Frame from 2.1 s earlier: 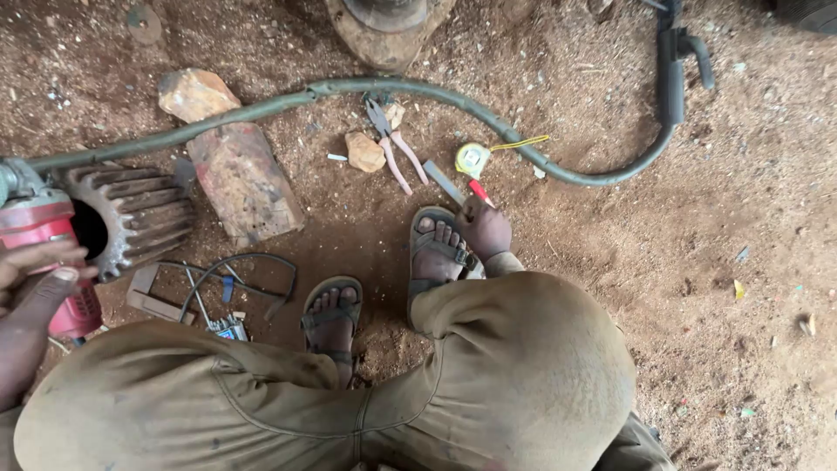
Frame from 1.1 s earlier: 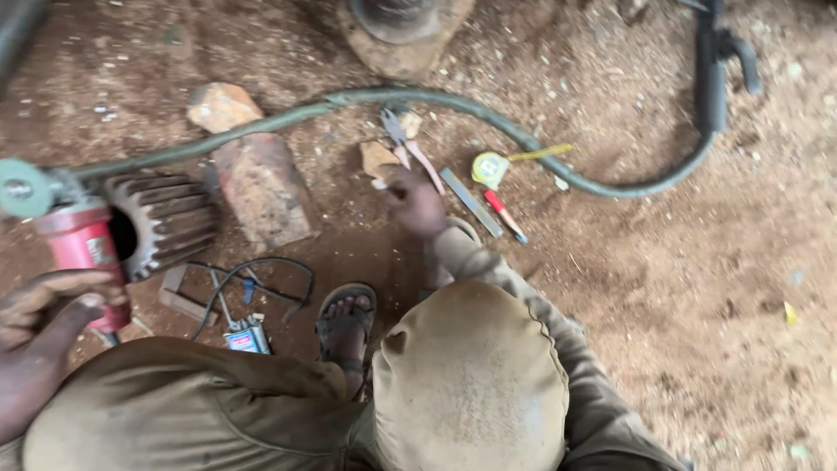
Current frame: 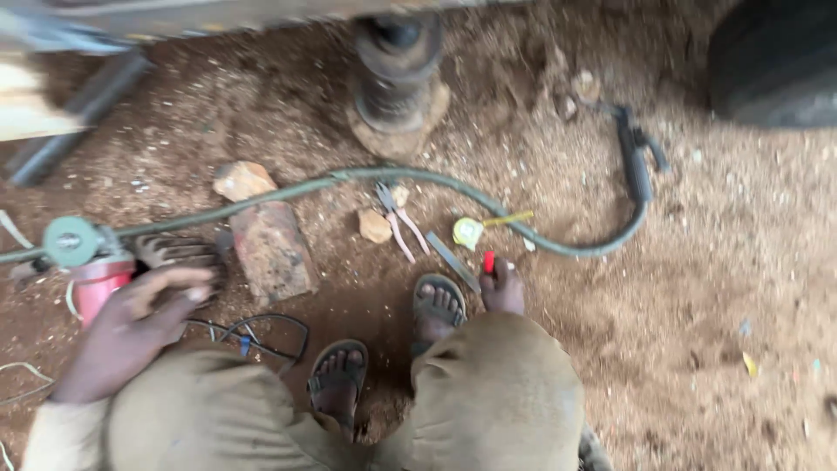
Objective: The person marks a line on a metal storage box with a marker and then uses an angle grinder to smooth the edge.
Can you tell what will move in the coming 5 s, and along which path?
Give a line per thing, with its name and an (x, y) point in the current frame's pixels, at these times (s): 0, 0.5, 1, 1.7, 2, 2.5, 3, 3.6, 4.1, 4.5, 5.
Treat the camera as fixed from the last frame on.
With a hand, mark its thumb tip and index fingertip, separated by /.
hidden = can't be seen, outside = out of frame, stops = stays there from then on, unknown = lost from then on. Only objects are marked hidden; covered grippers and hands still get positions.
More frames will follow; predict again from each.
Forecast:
red marker pen: (490, 266) (391, 324) (401, 359) (336, 428) (358, 401) (364, 394) (293, 369) (316, 444) (317, 466) outside (555, 467)
left hand: (198, 299)/(206, 279) (379, 409)/(374, 315) outside (287, 467)/(310, 434) (316, 432)/(321, 428) (319, 426)/(324, 423) (266, 408)/(275, 402) outside outside outside outside
right hand: (484, 274)/(490, 267) (387, 362)/(369, 328) (338, 432)/(366, 410) outside outside outside outside outside/(247, 459) outside outside outside/(479, 442)

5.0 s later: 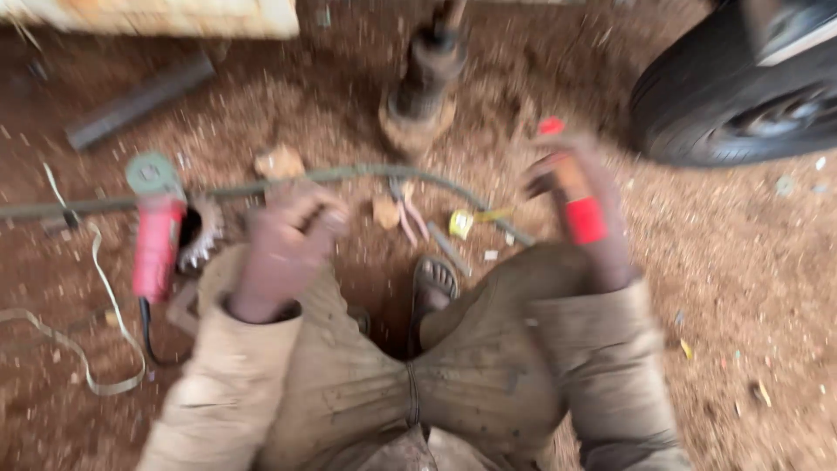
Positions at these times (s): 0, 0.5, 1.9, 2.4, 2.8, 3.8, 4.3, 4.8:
red marker pen: (570, 183) (508, 243) (497, 309) (491, 245) (478, 233) (350, 190) (314, 244) (301, 231)
small white chalk piece: (490, 255) (490, 255) (490, 255) hidden hidden (408, 168) (430, 209) (445, 235)
left hand: (341, 213)/(345, 214) (308, 215)/(302, 202) (347, 245)/(352, 213) (331, 237)/(334, 206) (346, 217)/(341, 192) (352, 169)/(366, 180) (314, 240)/(316, 237) (306, 232)/(301, 227)
right hand: (552, 162)/(535, 146) (509, 231)/(506, 229) (503, 307)/(503, 283) (492, 248)/(491, 232) (474, 233)/(476, 217) (394, 173)/(380, 147) (441, 228)/(441, 222) (453, 231)/(449, 229)

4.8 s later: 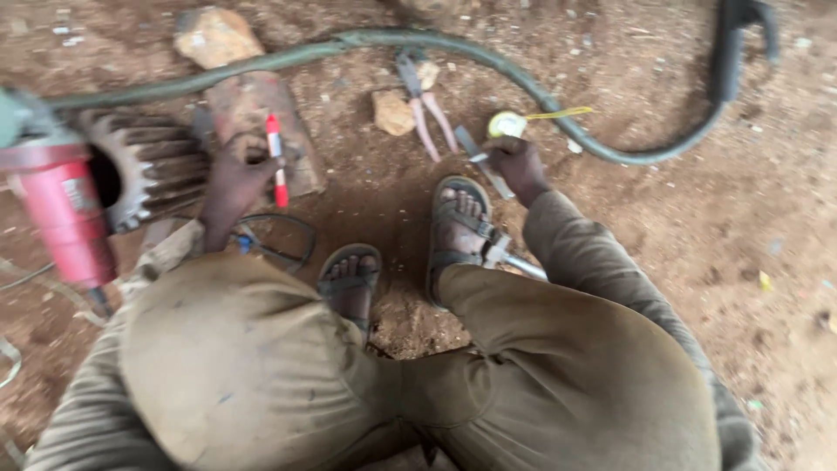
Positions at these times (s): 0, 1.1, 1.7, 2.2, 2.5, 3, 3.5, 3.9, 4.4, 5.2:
red marker pen: (276, 160) (287, 163) (349, 299) hidden hidden hidden hidden hidden hidden outside
small white chalk piece: (479, 158) (472, 185) stops
left hand: (283, 161)/(276, 153) (285, 155)/(284, 140) (128, 281)/(135, 268) (265, 267)/(237, 230) (270, 279)/(249, 245) (295, 292)/(278, 245) (306, 293)/(294, 248) (296, 281)/(298, 229) (265, 205)/(244, 119) (125, 51)/outside
right hand: (491, 153)/(486, 149) (480, 139)/(479, 115) unknown

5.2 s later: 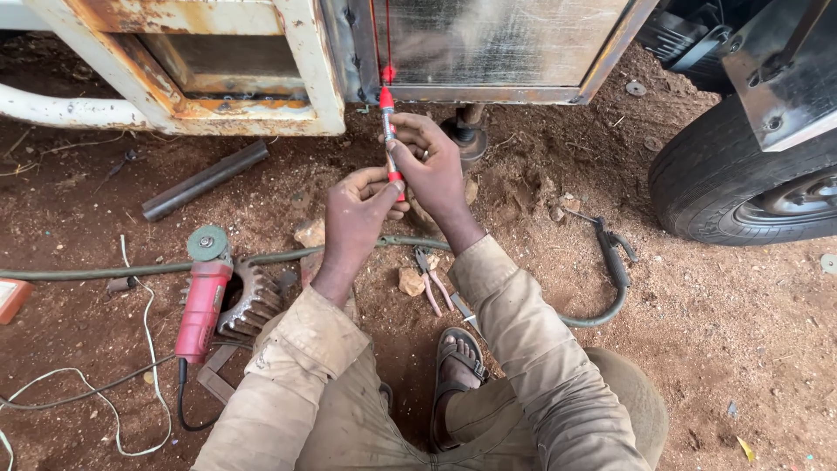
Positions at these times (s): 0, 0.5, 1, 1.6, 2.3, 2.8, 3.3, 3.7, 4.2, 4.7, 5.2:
red marker pen: (391, 144) (382, 145) (380, 142) (424, 141) (507, 139) (541, 138) (539, 141) (523, 136) (484, 131) (426, 139) (448, 116)
left hand: (398, 184)/(397, 173) (384, 187)/(390, 176) (382, 184)/(388, 174) (421, 182)/(425, 170) (498, 180)/(503, 166) (530, 178)/(535, 166) (523, 177)/(526, 162) (507, 174)/(514, 160) (469, 172)/(478, 161) (422, 187)/(428, 176) (426, 201)/(426, 184)
right hand: (393, 143)/(393, 117) (376, 137)/(388, 105) (376, 130)/(388, 101) (423, 126)/(432, 101) (509, 125)/(524, 100) (547, 123)/(562, 101) (548, 122)/(564, 104) (532, 118)/(547, 98) (489, 114)/(506, 94) (427, 127)/(440, 104) (447, 125)/(456, 105)

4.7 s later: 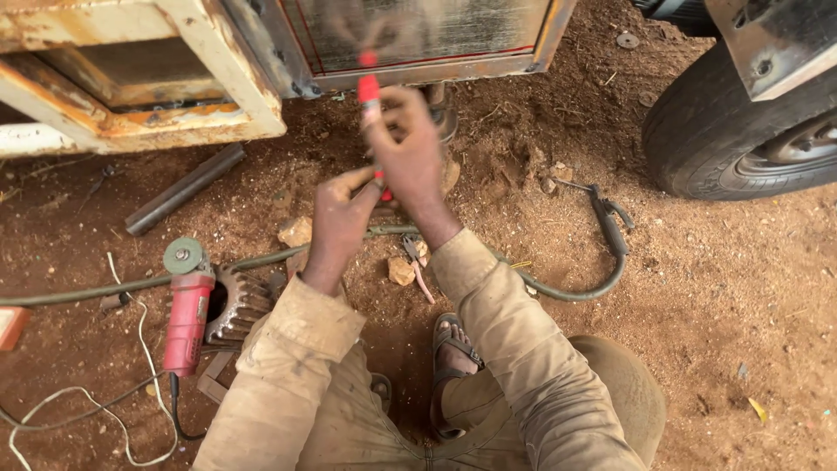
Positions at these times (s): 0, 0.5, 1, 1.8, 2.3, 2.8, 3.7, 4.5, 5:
red marker pen: (375, 133) (393, 106) (387, 103) (458, 101) (501, 113) (509, 116) (475, 127) (288, 68) outside
left hand: (379, 184)/(387, 171) (387, 198)/(387, 178) (392, 201)/(400, 190) (413, 204)/(419, 195) (422, 208)/(427, 196) (424, 207)/(428, 197) (426, 208)/(430, 198) (407, 205)/(407, 197) (376, 212)/(377, 199)
right hand: (371, 121)/(383, 94) (393, 116)/(401, 92) (391, 115)/(397, 89) (458, 108)/(466, 83) (501, 103)/(509, 79) (509, 98)/(519, 79) (467, 113)/(472, 92) (273, 51)/(282, 13) outside

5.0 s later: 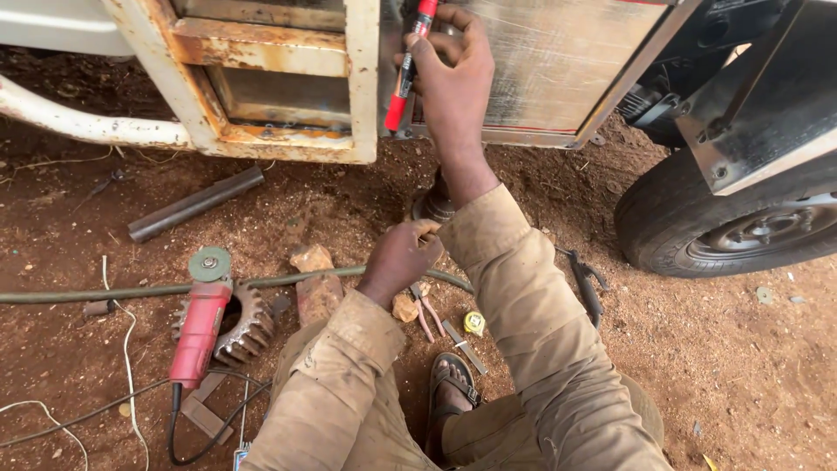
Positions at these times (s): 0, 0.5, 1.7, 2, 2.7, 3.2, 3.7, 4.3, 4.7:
red marker pen: (409, 63) (410, 57) (402, 96) (401, 116) (398, 154) (397, 167) (414, 210) (498, 115) (512, 134)
left hand: (439, 245)/(436, 234) (438, 248)/(433, 232) (440, 247)/(440, 239) (437, 245)/(437, 238) (434, 276)/(430, 262) (434, 279)/(428, 270) (430, 283)/(423, 279) (448, 292)/(434, 275) (446, 288)/(437, 272)
right hand: (414, 37)/(437, 13) (419, 34)/(441, 10) (413, 79)/(431, 57) (411, 100)/(427, 82) (407, 139)/(421, 123) (404, 153)/(417, 139) (419, 217)/(423, 196) (507, 130)/(513, 119) (529, 145)/(540, 130)

